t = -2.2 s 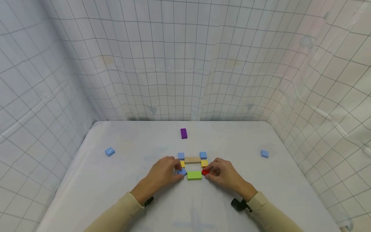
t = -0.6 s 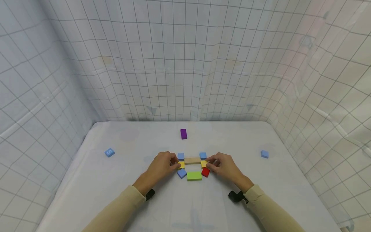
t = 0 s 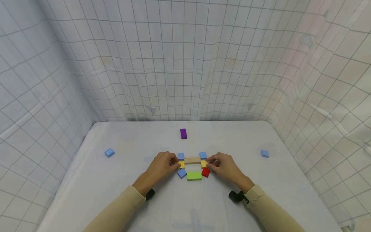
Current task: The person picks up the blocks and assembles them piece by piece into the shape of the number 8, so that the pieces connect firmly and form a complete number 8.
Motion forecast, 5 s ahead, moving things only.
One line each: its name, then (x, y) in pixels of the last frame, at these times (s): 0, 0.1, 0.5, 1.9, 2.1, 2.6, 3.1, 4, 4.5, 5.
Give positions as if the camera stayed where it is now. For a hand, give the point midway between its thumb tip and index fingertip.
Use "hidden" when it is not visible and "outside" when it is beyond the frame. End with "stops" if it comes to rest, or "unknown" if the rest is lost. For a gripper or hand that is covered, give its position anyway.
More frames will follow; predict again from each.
light blue square block: (265, 153) (265, 153) (265, 153) (265, 153) (265, 153) (265, 154) (266, 154) (259, 154) (246, 154) (233, 152)
left hand: (173, 165) (173, 165) (173, 164) (173, 156) stops
right hand: (201, 164) (201, 164) (200, 165) (234, 152) (243, 152) (252, 153) (253, 153) (251, 154) (239, 154) (227, 150)

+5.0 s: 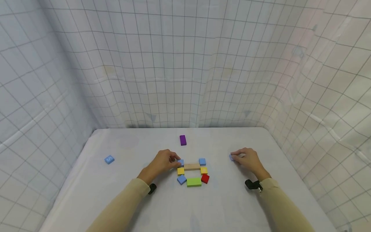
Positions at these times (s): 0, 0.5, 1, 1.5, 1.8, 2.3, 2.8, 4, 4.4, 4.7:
light blue square block: (232, 157) (223, 156) (216, 155) (209, 154) (206, 154) (203, 154) stops
left hand: (175, 163) (175, 162) (175, 163) (175, 162) (174, 163) (175, 162) (175, 162) (174, 161) (162, 155) (141, 150)
right hand: (225, 156) (217, 155) (210, 153) (203, 153) (200, 152) (197, 152) stops

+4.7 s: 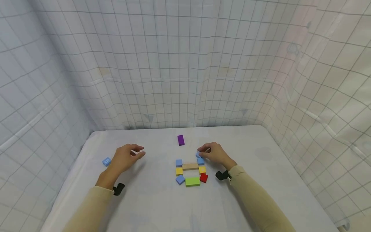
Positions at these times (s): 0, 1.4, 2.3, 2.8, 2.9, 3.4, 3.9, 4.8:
light blue square block: (107, 162) (118, 159) (140, 157) (152, 156) (154, 156) (165, 155) (174, 154) (179, 155)
left hand: (139, 151) (114, 159) (135, 156) (148, 155) (150, 155) (161, 154) (169, 153) (174, 154)

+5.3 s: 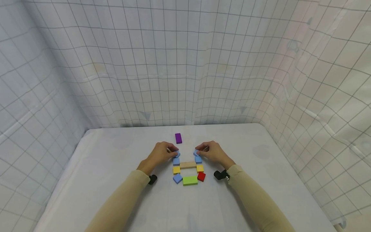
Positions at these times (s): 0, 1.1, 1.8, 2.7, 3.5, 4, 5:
purple rectangular block: (179, 138) (179, 138) (179, 138) (178, 138) (180, 142) (182, 146) (185, 151)
left hand: (172, 153) (172, 153) (171, 148) (174, 139) (176, 142) (177, 144) (180, 148)

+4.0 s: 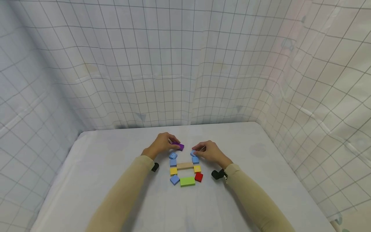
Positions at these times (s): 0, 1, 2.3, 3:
purple rectangular block: (179, 146) (182, 152) stops
left hand: (174, 145) (177, 149) (173, 149) (168, 153)

